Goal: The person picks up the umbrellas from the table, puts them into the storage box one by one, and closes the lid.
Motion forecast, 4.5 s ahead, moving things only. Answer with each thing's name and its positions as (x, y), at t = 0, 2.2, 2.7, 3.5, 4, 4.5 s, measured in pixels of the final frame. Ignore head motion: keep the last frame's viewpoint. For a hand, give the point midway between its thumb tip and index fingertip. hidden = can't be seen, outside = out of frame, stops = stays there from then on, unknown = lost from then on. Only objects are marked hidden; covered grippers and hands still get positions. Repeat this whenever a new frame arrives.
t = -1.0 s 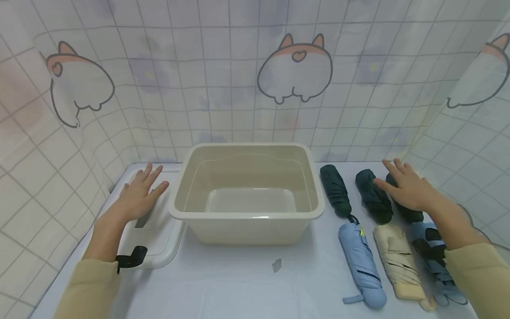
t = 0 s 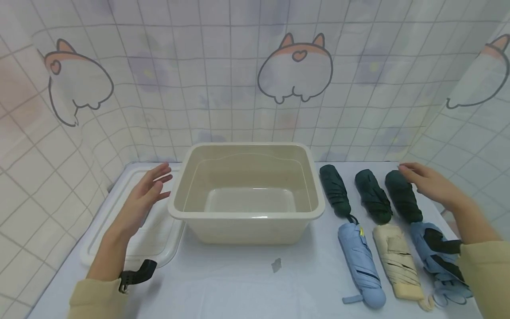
dark green folded umbrella: (404, 197) (404, 197) (403, 194) (400, 189) (395, 179) (385, 172)
left hand: (170, 173) (183, 191) (183, 192) (186, 194) stops
right hand: (395, 167) (397, 185) unknown

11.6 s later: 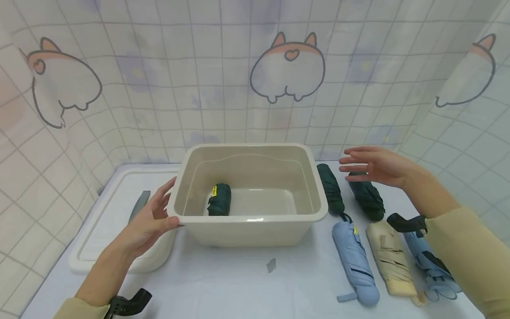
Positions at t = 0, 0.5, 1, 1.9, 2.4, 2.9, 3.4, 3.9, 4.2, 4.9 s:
dark green folded umbrella: (367, 196) (367, 196) (367, 196) (367, 196) (367, 196) (365, 194) (364, 192) (362, 179) (359, 173) (345, 152)
right hand: (342, 154) (367, 165) (372, 172) (367, 178) (363, 184) (360, 185) (359, 181) (357, 169) (354, 161) (340, 139)

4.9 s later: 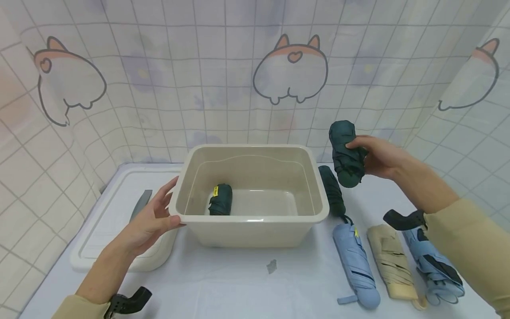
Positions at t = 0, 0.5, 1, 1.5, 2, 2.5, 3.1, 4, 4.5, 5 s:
dark green folded umbrella: (347, 154) (318, 146) (285, 156) (262, 170) (255, 176) (243, 201) stops
right hand: (341, 141) (314, 135) (280, 146) (258, 159) (252, 164) (253, 163) (274, 152) (322, 142) (336, 158) (337, 169)

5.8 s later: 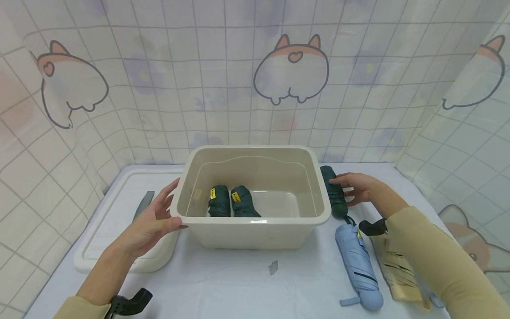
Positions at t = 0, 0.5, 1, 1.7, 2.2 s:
dark green folded umbrella: (335, 191) (334, 192) (337, 191) (345, 179) hidden
right hand: (329, 179) (330, 183) (335, 181) (343, 171) unknown

